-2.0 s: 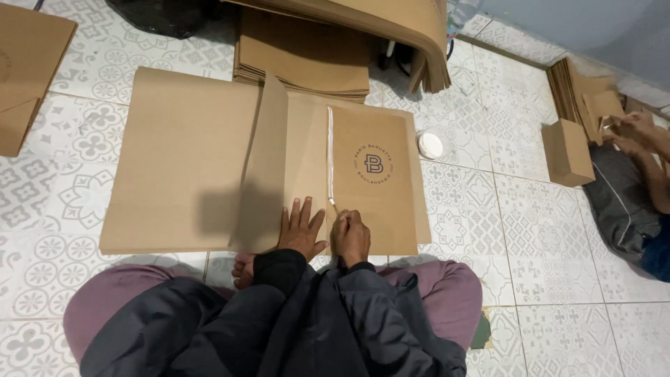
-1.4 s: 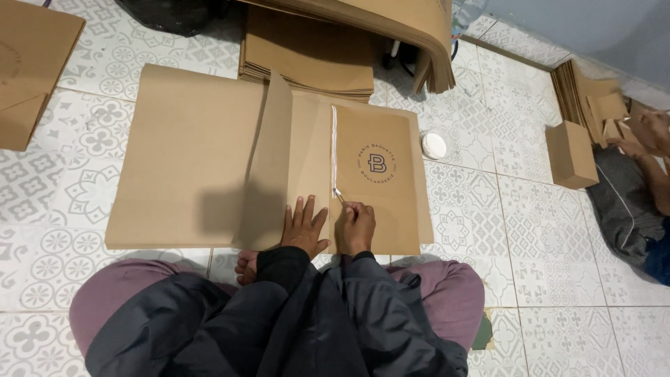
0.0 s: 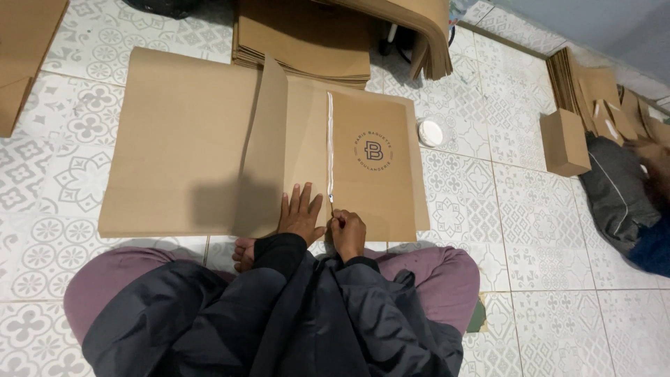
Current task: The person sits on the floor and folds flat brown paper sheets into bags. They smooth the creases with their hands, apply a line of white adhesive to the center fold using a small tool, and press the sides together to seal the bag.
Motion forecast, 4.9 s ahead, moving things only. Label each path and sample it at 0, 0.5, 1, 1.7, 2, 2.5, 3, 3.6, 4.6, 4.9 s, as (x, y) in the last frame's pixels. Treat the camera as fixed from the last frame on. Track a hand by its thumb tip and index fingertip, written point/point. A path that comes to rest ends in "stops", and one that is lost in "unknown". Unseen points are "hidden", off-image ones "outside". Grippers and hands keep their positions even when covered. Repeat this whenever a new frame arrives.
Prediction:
small glue brush: (333, 207) (334, 212) (333, 211) (333, 222) (334, 226) (335, 235) (335, 235) (334, 234) (338, 235) (419, 178)
right hand: (335, 218)/(335, 216) (336, 222)/(336, 219) (335, 218)/(334, 214) (337, 233)/(335, 228) (337, 237)/(336, 232) (339, 245)/(337, 240) (340, 244)/(341, 241) (338, 246)/(339, 244) (345, 246)/(346, 243) (422, 183)/(420, 181)

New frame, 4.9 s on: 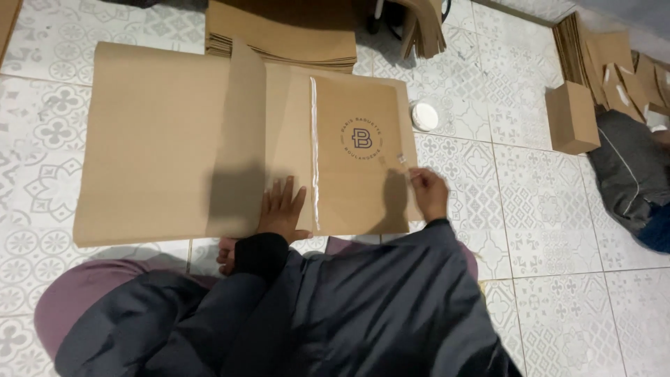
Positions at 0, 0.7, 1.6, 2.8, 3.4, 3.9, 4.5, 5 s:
small glue brush: (410, 168) (436, 122) (394, 176) (333, 220) (332, 237) (334, 211) (354, 197) (442, 133)
right hand: (414, 174)/(412, 171) (437, 127)/(435, 130) (398, 191)/(398, 190) (344, 220)/(341, 218) (342, 234)/(340, 232) (340, 212)/(338, 210) (360, 201)/(359, 198) (441, 141)/(442, 137)

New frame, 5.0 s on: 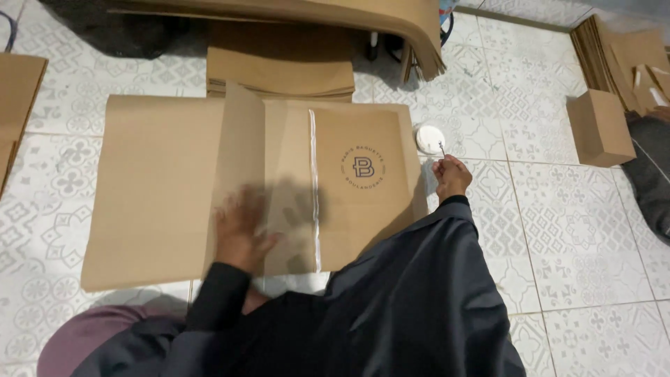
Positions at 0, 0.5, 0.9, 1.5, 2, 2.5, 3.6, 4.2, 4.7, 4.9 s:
brown paper bag sheet with logo: (313, 185) (316, 187) (319, 190) (327, 190) (336, 186) (339, 181) stops
left hand: (280, 233)/(260, 196) (243, 218)/(211, 189) (243, 222)/(231, 198) (264, 231)/(265, 214) (293, 233)/(287, 218) (303, 252)/(296, 225) (302, 257)/(291, 219) (302, 258)/(291, 219) (298, 234)/(282, 208) (304, 199)/(290, 178)
right hand: (446, 161)/(447, 157) (454, 181)/(453, 179) (390, 241)/(384, 240) outside (362, 255)/(356, 254) (342, 225)/(344, 213) (318, 235)/(327, 213) (311, 232)/(326, 206) (295, 216)/(300, 192) (299, 216)/(302, 191)

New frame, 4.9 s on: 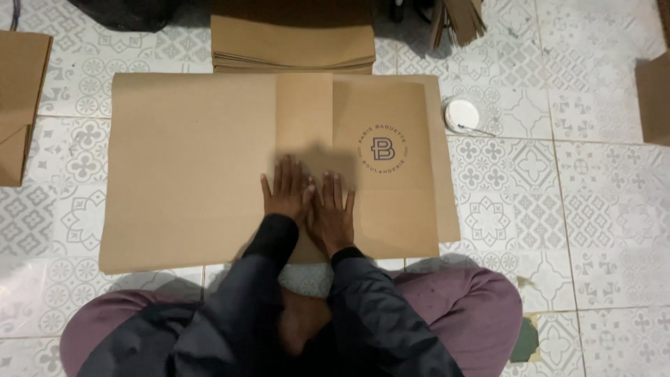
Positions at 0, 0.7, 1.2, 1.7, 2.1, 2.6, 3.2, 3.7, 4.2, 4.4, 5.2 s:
left hand: (314, 187)/(299, 163) (304, 115)/(288, 94) (298, 107)/(285, 84) (300, 107)/(287, 85) (314, 120)/(316, 96) (327, 109)/(325, 86) (327, 104)/(327, 82) (329, 104)/(326, 83) (332, 130)/(333, 108) (333, 153)/(333, 128) (328, 183)/(330, 161)
right hand: (307, 205)/(310, 179) (302, 202)/(309, 176) (313, 146)/(320, 122) (315, 106)/(322, 84) (324, 115)/(326, 93) (325, 193)/(333, 166) (324, 153)/(331, 127) (325, 199)/(329, 173) (325, 201)/(330, 174) (325, 201)/(330, 174) (323, 234)/(330, 203)

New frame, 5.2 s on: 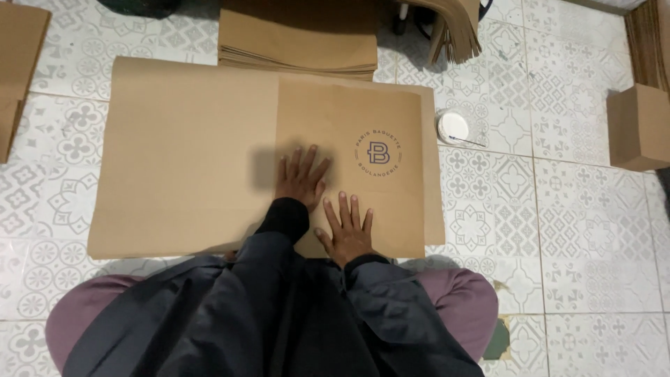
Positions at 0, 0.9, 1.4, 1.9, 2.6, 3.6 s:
left hand: (325, 180)/(328, 160) (323, 215)/(328, 192) stops
right hand: (317, 230)/(326, 200) (320, 243)/(326, 219) (331, 251)/(327, 234) (332, 246)/(326, 229) (338, 251)/(327, 235) (346, 232)/(347, 214)

